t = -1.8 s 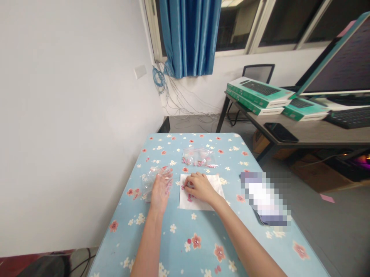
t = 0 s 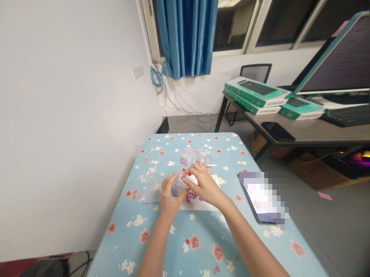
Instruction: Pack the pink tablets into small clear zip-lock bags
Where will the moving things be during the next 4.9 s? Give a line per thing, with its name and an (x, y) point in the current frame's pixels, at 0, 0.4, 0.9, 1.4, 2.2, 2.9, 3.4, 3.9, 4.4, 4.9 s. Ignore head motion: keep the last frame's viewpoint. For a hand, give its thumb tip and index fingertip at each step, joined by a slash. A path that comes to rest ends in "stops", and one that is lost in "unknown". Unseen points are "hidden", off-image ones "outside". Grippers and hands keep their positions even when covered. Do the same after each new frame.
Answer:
left hand: (187, 188)/(178, 175) (184, 185)/(176, 175) (171, 177)/(181, 175) (173, 178)/(173, 181) (179, 180)/(177, 181) (182, 182)/(181, 181) (181, 182)/(180, 182) (181, 183)/(181, 184) (178, 181)/(179, 180) (177, 180)/(180, 179)

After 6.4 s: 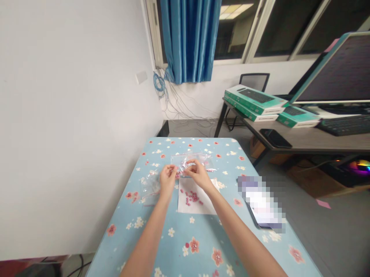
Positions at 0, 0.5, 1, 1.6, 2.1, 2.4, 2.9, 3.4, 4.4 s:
small clear zip-lock bag: hidden hidden hidden (153, 193) (150, 193) (148, 194) (174, 187) (175, 188) (172, 189)
left hand: (177, 167)/(174, 168) (180, 162)/(179, 158) (175, 166)/(174, 169) (145, 196)/(143, 191) (142, 198)/(144, 196) (142, 193)/(145, 189) (183, 194)/(172, 172) (185, 192)/(173, 174) (178, 189)/(171, 175)
right hand: (185, 171)/(186, 165) (186, 161)/(184, 158) (192, 165)/(191, 161) (175, 190)/(173, 187) (156, 197)/(153, 192) (154, 194)/(153, 195) (183, 183)/(182, 188) (184, 185)/(185, 189) (181, 191)/(184, 192)

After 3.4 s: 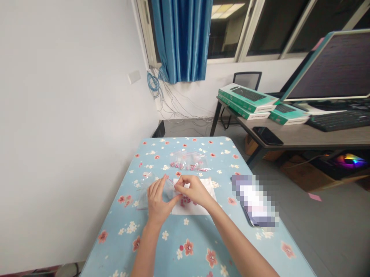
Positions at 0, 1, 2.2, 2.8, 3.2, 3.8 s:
left hand: (179, 193)/(166, 176) (171, 190)/(164, 176) (178, 194)/(172, 179) (177, 193)/(169, 179) (170, 188)/(163, 177) (172, 189)/(165, 177)
right hand: (177, 186)/(178, 190) (175, 192)/(179, 193) (179, 185)/(177, 182) (178, 182)/(176, 183) (179, 193)/(179, 190) (181, 182)/(181, 183)

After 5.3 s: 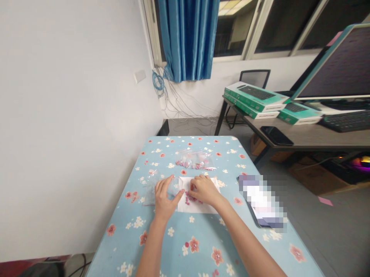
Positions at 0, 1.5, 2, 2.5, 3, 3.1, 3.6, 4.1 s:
right hand: (190, 191)/(193, 191) (189, 180)/(188, 179) (199, 189)/(196, 190) (199, 192)/(195, 194) (193, 180)/(192, 182) (192, 177)/(191, 178) (180, 185)/(180, 185) (191, 181)/(190, 182)

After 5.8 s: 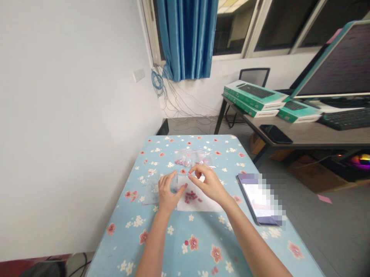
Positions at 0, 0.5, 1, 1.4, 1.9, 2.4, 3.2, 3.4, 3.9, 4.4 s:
small clear zip-lock bag: (177, 183) (177, 183) (172, 181) (172, 181) (172, 182) (177, 183) (176, 183) (169, 181) stops
left hand: (184, 183)/(177, 172) (184, 184)/(177, 171) (179, 181)/(171, 170) (179, 181)/(171, 170) (180, 181)/(172, 170) (184, 184)/(177, 172) (182, 183)/(174, 171) (177, 179)/(168, 169) (178, 180)/(168, 169) (179, 181)/(171, 170)
right hand: (190, 174)/(189, 175) (187, 177)/(185, 175) (195, 186)/(193, 186) (192, 190)/(195, 192) (194, 188)/(195, 189) (193, 174)/(193, 176) (194, 174)/(192, 173) (198, 187)/(196, 186) (196, 195)/(196, 195) (198, 193)/(197, 195)

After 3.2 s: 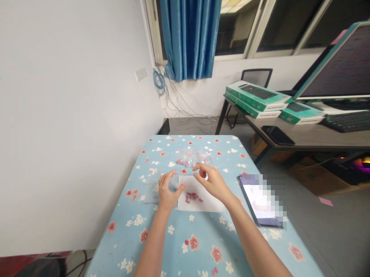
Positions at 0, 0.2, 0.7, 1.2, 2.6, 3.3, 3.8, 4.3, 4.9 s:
left hand: (183, 182)/(175, 170) (177, 179)/(169, 168) (178, 179)/(169, 169) (180, 180)/(172, 169) (180, 181)/(172, 170) (180, 181)/(173, 170) (187, 184)/(181, 172) (179, 179)/(172, 171) (177, 177)/(183, 175)
right hand: (195, 174)/(193, 173) (199, 187)/(196, 186) (197, 195)/(197, 195) (198, 193)/(198, 195) (199, 197)/(196, 196) (200, 190)/(200, 190) (186, 179)/(184, 178) (196, 172)/(194, 169) (189, 174)/(189, 175)

